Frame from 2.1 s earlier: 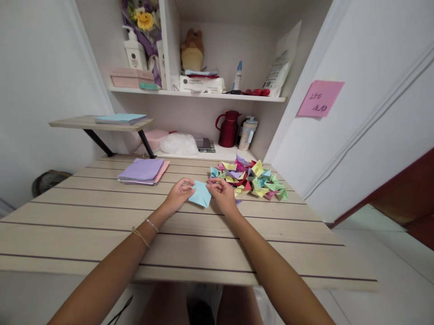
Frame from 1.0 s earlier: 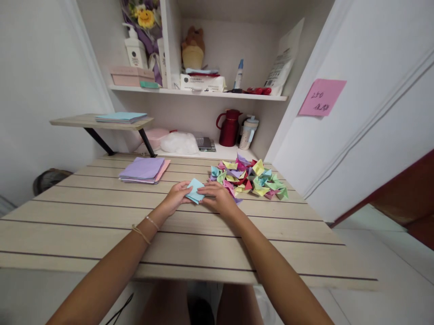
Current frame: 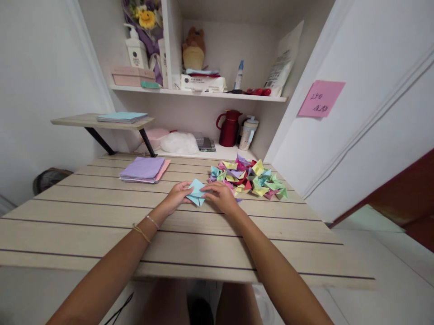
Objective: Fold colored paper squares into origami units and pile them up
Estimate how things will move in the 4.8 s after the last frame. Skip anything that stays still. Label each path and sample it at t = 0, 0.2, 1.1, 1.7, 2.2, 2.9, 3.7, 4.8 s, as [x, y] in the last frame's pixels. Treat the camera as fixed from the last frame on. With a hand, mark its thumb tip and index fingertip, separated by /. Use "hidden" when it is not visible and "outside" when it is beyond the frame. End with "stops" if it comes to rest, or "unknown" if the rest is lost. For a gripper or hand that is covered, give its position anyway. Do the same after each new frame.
light blue origami paper: [197, 192] [200, 196] [203, 189] [203, 187] [201, 188] [203, 191] stops
left hand: [196, 190]/[196, 186] [198, 191]/[201, 188] [195, 189]/[194, 191] [197, 189]/[196, 186] [197, 189]/[200, 187] [201, 193]/[205, 193] [197, 188]/[202, 188] [202, 197]/[202, 184]
right hand: [202, 197]/[201, 192] [205, 191]/[206, 183] [212, 186]/[212, 184] [205, 193]/[204, 184] [208, 188]/[205, 187] [207, 189]/[205, 188] [206, 191]/[206, 180] [212, 191]/[210, 177]

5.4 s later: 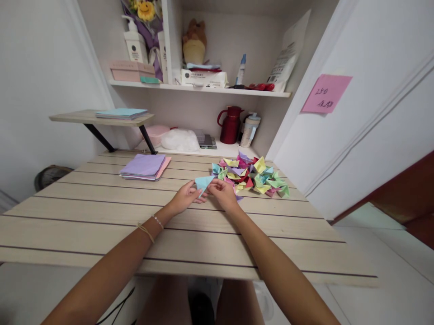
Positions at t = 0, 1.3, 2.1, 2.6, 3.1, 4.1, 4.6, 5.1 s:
left hand: [204, 192]/[204, 184] [197, 189]/[198, 185] [198, 187]/[196, 185] [198, 187]/[196, 185] [197, 186]/[195, 185] [202, 194]/[200, 196] [200, 197]/[199, 199] [197, 192]/[196, 194]
right hand: [208, 188]/[207, 184] [204, 192]/[201, 185] [206, 188]/[204, 185] [207, 187]/[203, 186] [206, 188]/[202, 185] [207, 191]/[203, 191] [206, 194]/[203, 195] [209, 192]/[207, 193]

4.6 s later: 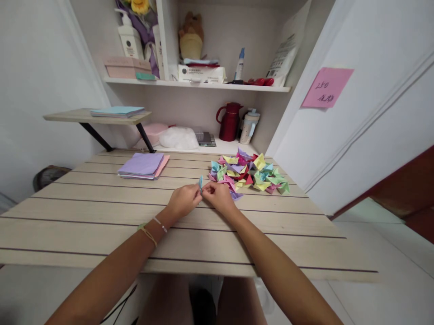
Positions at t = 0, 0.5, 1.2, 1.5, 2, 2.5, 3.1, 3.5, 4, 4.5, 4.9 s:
light blue origami paper: [201, 184] [202, 185] [204, 185] [207, 186] [198, 186] [202, 187] [201, 186] [201, 186] [203, 196] [202, 179] [203, 182]
left hand: [199, 195]/[198, 197] [196, 191]/[195, 193] [202, 198]/[200, 200] [202, 195]/[200, 194] [197, 190]/[197, 185] [197, 193]/[201, 186] [202, 189]/[198, 181] [197, 186]/[197, 184] [201, 189]/[201, 185] [197, 185]/[193, 182] [201, 190]/[199, 184]
right hand: [205, 193]/[202, 193] [208, 190]/[206, 191] [207, 192]/[205, 195] [208, 189]/[207, 193] [203, 191]/[200, 192] [204, 190]/[200, 186] [209, 187]/[206, 183] [206, 192]/[204, 186] [205, 188]/[202, 186] [207, 182]/[209, 188] [207, 180]/[206, 184]

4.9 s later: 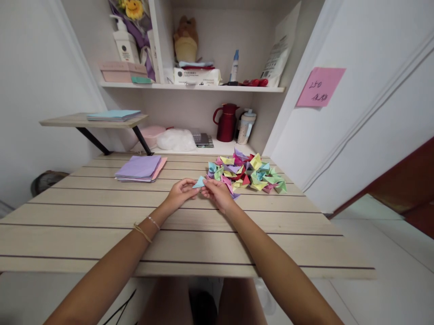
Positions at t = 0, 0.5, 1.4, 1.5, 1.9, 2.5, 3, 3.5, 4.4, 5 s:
right hand: [203, 182]/[203, 186] [200, 188]/[203, 181] [206, 188]/[200, 185] [206, 190]/[198, 186] [204, 188]/[200, 183] [201, 190]/[199, 191] [202, 191]/[199, 189] [203, 192]/[199, 191] [201, 192]/[198, 194] [200, 190]/[199, 190]

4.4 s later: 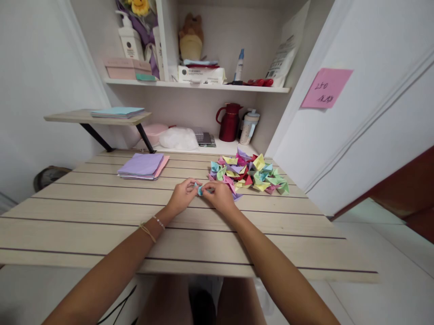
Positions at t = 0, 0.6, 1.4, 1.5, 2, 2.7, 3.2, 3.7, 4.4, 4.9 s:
light blue origami paper: [200, 190] [199, 186] [197, 181] [194, 180] [240, 154] [255, 160] stops
purple paper square: [141, 163] [141, 163] [141, 163] [141, 163] [141, 163] [142, 162] [143, 163] [191, 165] [177, 181] [190, 190]
left hand: [200, 189]/[201, 185] [202, 193]/[201, 185] [194, 183]/[193, 182] [192, 181]/[192, 181] [173, 173]/[172, 164] [153, 173]/[151, 173] [151, 168]/[147, 171] [177, 179]/[180, 180] [173, 175]/[170, 174] [186, 184]/[182, 181]
right hand: [204, 191]/[201, 193] [203, 189]/[201, 188] [204, 186]/[202, 186] [206, 184]/[205, 180] [250, 164]/[248, 161] [264, 168]/[266, 161] [275, 168]/[286, 164] [213, 187]/[219, 162] [190, 211]/[198, 175] [187, 216]/[191, 179]

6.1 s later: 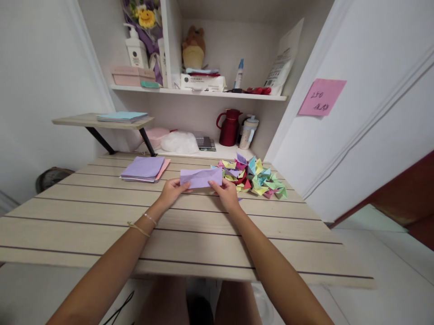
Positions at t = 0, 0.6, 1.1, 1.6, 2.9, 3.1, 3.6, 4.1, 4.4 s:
purple paper square: [201, 178] [192, 175] [193, 177] [197, 177] [197, 183] [197, 183] [199, 187] [203, 192] [201, 197]
left hand: [191, 186]/[190, 183] [183, 176]/[171, 171] [194, 188]/[195, 182] [194, 186]/[193, 186] [195, 188]/[194, 179] [195, 187]/[189, 173] [195, 187]/[195, 190] stops
right hand: [211, 183]/[212, 185] [201, 200]/[198, 181] [206, 187]/[207, 185] [200, 195]/[201, 193] [207, 186]/[207, 182] [206, 188]/[204, 190] [204, 189]/[205, 191] [204, 194]/[200, 189] [209, 193]/[201, 188]

